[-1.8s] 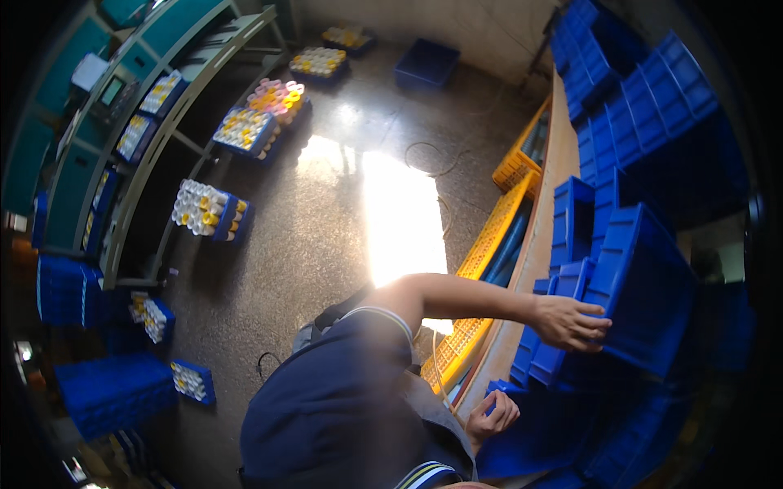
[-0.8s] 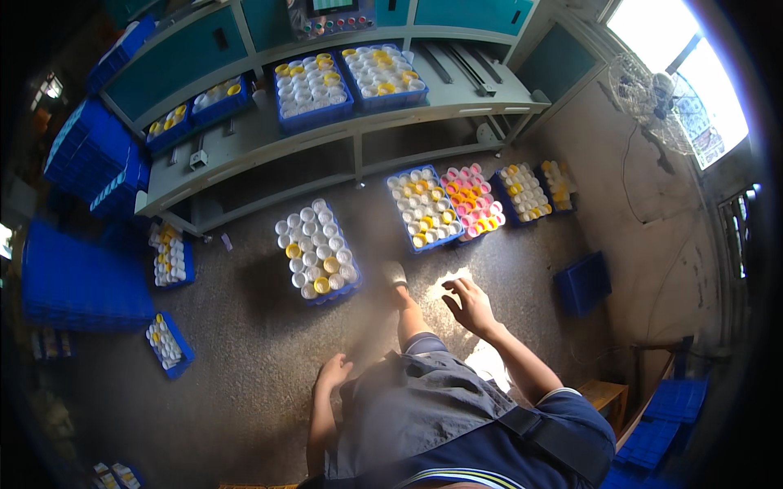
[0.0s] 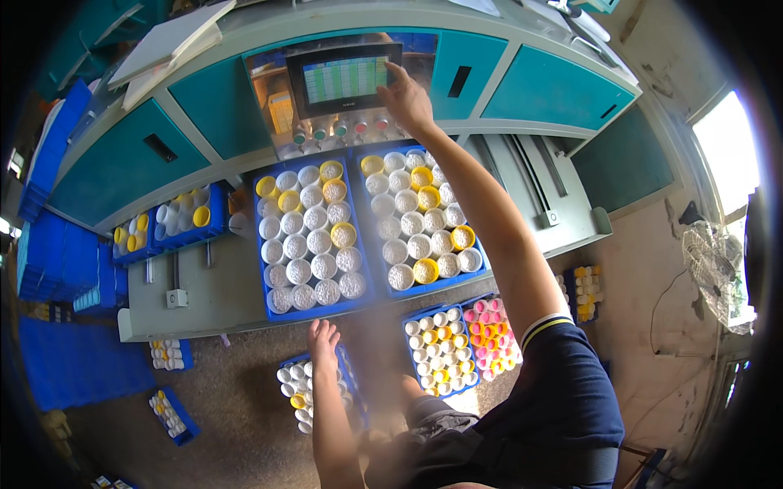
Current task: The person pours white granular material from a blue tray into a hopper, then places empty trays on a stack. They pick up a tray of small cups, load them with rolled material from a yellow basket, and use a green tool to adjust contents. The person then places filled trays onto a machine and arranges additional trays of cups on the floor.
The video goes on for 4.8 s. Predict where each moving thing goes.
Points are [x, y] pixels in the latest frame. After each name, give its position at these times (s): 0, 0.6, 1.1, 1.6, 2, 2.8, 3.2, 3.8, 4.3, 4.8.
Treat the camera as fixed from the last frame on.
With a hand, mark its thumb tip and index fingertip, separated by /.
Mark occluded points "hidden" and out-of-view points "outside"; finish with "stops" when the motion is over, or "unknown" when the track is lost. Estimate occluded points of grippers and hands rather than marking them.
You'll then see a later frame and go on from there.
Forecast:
blue tray of filled cups: [308, 236] [309, 251] [328, 345] [327, 413] [323, 403] [307, 405] stops
bunch of granule-filled cups: [428, 247] [428, 247] [428, 247] [428, 247] [428, 247] [426, 251] [424, 248] [473, 303] [452, 381] [446, 378]
left hand: [324, 321]/[320, 318] [300, 321]/[309, 320] [328, 413]/[331, 410] [346, 464]/[346, 459] [342, 448]/[348, 446] [414, 264]/[414, 233] [409, 256]/[410, 232] [460, 343]/[471, 304] [447, 395]/[447, 375] [441, 395]/[438, 372]
right hand: [381, 91]/[391, 64] [368, 226]/[377, 208] [378, 322]/[379, 318] [368, 390]/[368, 379] [352, 389]/[355, 372] [452, 249]/[442, 221] [446, 253]/[436, 230] [510, 324]/[504, 294] [470, 384]/[467, 369] [466, 383]/[457, 368]

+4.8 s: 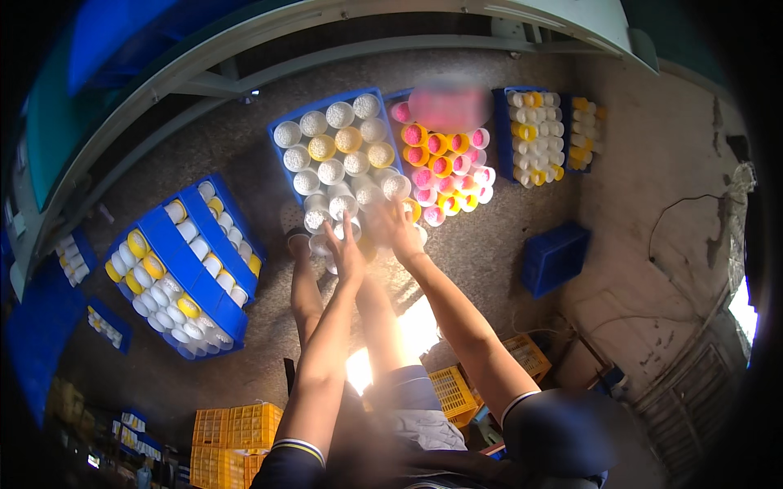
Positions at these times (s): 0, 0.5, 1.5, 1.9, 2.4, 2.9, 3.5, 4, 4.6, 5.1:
blue plastic cup tray: [141, 31] [141, 31] [141, 31] [141, 31] [141, 31] [141, 31] [141, 31] outside [218, 361] [270, 425]
bunch of granule-filled cups: [363, 218] [352, 229] [358, 234] [358, 234] [358, 234] [358, 234] [358, 234] [358, 234] hidden hidden
bunch of granule-filled cups: hidden hidden hidden hidden [482, 246] [338, 137] [320, 129] [279, 181] hidden hidden
right hand: [394, 229]/[377, 204] [376, 214]/[369, 167] unknown

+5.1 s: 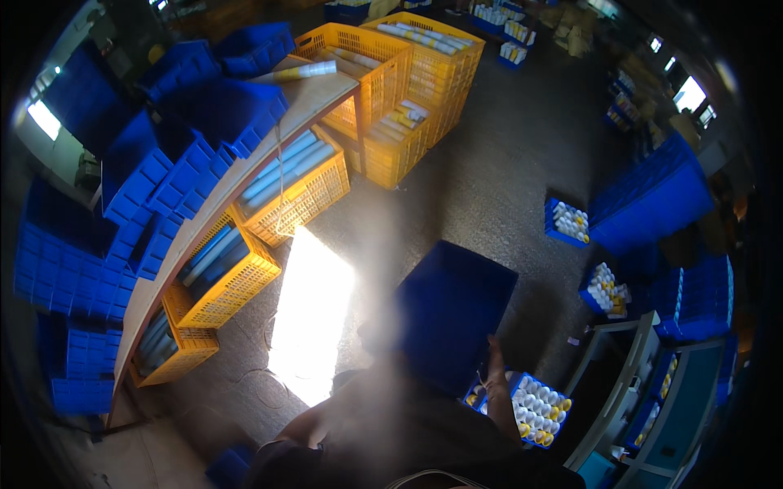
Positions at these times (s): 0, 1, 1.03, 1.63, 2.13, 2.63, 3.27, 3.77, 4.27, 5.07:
blue plastic cup tray: [450, 315] [407, 84] [407, 82] [409, 59] [323, 91] [319, 85] stops
stack of white and yellow cups: [300, 72] [287, 79] [287, 81] [292, 86] [322, 2] [312, 0] outside [297, 18] [297, 8] [294, 20]
yellow plastic cup: hidden hidden hidden hidden hidden hidden hidden [294, 65] [275, 67] [275, 67]
left hand: [429, 360]/[429, 348] [253, 96]/[235, 102] [252, 97]/[233, 104] [241, 99]/[240, 107] [286, 38]/[300, 47] [296, 47]/[309, 53] [288, 56]/[304, 58] [286, 70]/[304, 72] [296, 70]/[313, 67] [292, 84]/[312, 81]
right hand: [488, 336]/[482, 335] [436, 82]/[438, 82] [436, 79]/[438, 80] [435, 53]/[438, 55] [349, 74]/[350, 66] [299, 49]/[295, 63] [297, 60]/[292, 73] [295, 73]/[290, 84] [313, 64]/[304, 75] [303, 74]/[297, 86]

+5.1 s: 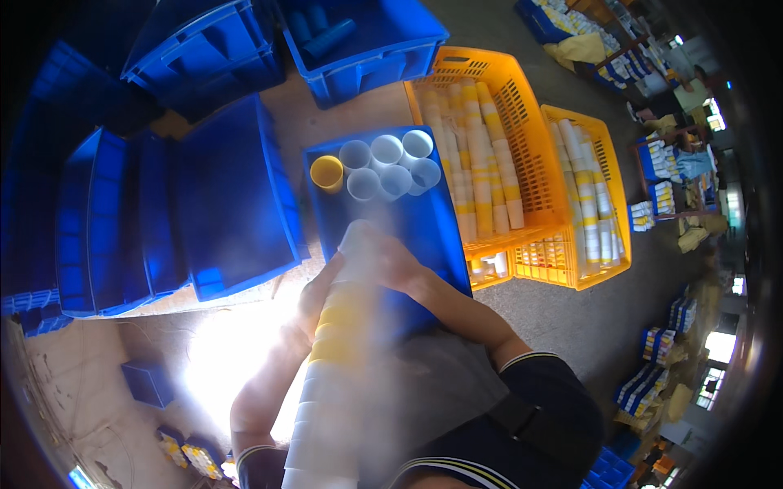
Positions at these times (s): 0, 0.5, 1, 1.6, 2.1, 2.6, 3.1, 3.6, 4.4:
stack of white and yellow cups: [339, 348] [343, 345] [321, 351] [330, 366] [349, 381] [349, 329] [354, 372] [349, 367] [384, 365]
white plastic cup: hidden [413, 212] [432, 203] stops
yellow plastic cup: hidden hidden hidden hidden hidden hidden hidden [352, 289] [342, 261]
left hand: [327, 253]/[364, 265] [360, 248]/[387, 274] [340, 276]/[367, 295] [336, 314]/[367, 321] [345, 323]/[380, 330] [332, 280]/[363, 285] [346, 324]/[374, 326] [340, 351]/[366, 349] [377, 356]/[399, 347]
right hand: [363, 231]/[348, 227] [409, 216]/[388, 223] [372, 245]/[356, 239] [376, 278]/[356, 274] [379, 252]/[369, 238] [376, 245]/[380, 209] [389, 262]/[367, 265] [359, 306]/[343, 295] [410, 298]/[385, 284]

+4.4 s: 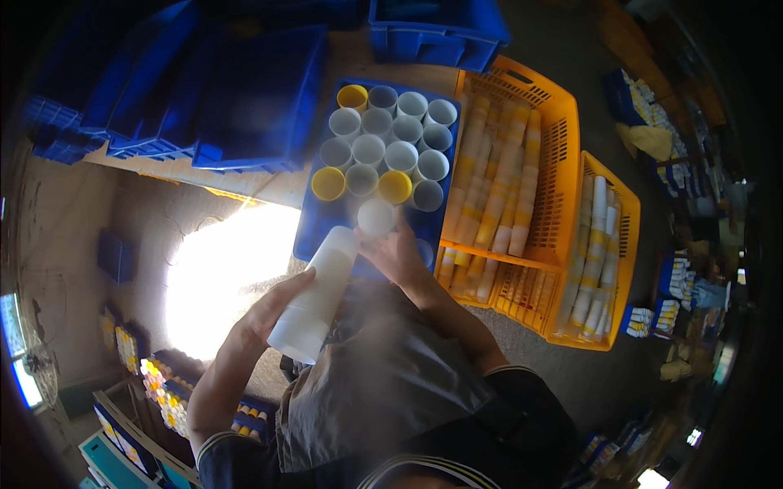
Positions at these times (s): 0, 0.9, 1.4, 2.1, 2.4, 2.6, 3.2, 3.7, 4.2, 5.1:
blue plastic cup tray: [379, 177] [380, 182] [379, 179] [379, 179] [381, 179] [379, 180] [391, 166] [391, 166] [391, 166] [378, 178]
stack of white and yellow cups: [314, 293] [329, 312] [302, 268] [360, 274] [379, 233] [337, 229] [339, 253] hidden hidden hidden
stack of white and yellow cups: hidden hidden hidden hidden hidden hidden hidden [539, 143] [258, 266] [156, 325]
left hand: [308, 267]/[337, 282] [300, 320]/[305, 292] [278, 275]/[287, 249] [341, 268]/[353, 248] [313, 235]/[304, 197] [311, 198]/[307, 159] [300, 233]/[299, 212] [377, 192]/[381, 173] [375, 257]/[388, 256] [173, 272]/[208, 255]
right hand: [371, 239]/[356, 221] [411, 246]/[421, 249] [358, 288]/[357, 249] [385, 301]/[391, 249] [359, 250]/[401, 196] [332, 256]/[339, 207] [419, 209]/[427, 203] [489, 219]/[511, 208] [421, 267]/[432, 239] [289, 213]/[325, 166]

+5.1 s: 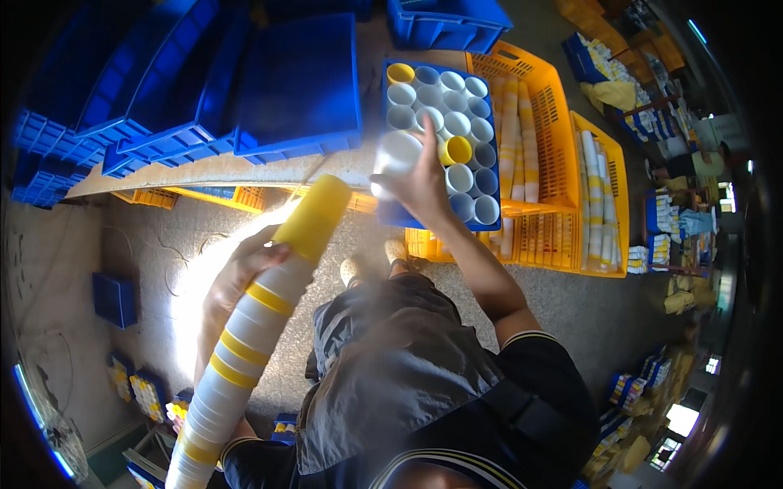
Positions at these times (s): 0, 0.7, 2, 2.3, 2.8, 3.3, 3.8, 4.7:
empty blue plastic tray: [297, 88] [297, 88] [293, 80] [317, 95] [318, 83] [319, 81] [329, 66] [329, 66]
stack of white and yellow cups: [251, 330] [218, 218] [148, 147] [152, 140] [138, 114] [161, 137] [248, 155] [238, 148]
green air blow gun: hidden hidden [337, 106] [352, 137] [256, 86] [267, 58] stops
yellow plastic cup: [323, 203] [280, 94] [217, 51] [221, 53] [201, 21] [207, 50] [320, 62] [376, 41]
left hand: [283, 248]/[301, 232] [228, 138]/[263, 144] [185, 64]/[221, 75] [191, 64]/[224, 72] [167, 42]/[199, 45] [183, 67]/[214, 79] [282, 61]/[310, 80] [280, 55]/[302, 76]
right hand: [380, 179]/[415, 130] [356, 133]/[353, 129] [353, 89]/[361, 76] [364, 119]/[373, 107] [262, 65]/[271, 57] [282, 156]/[300, 144] [345, 76]/[332, 75] [307, 72]/[296, 79]

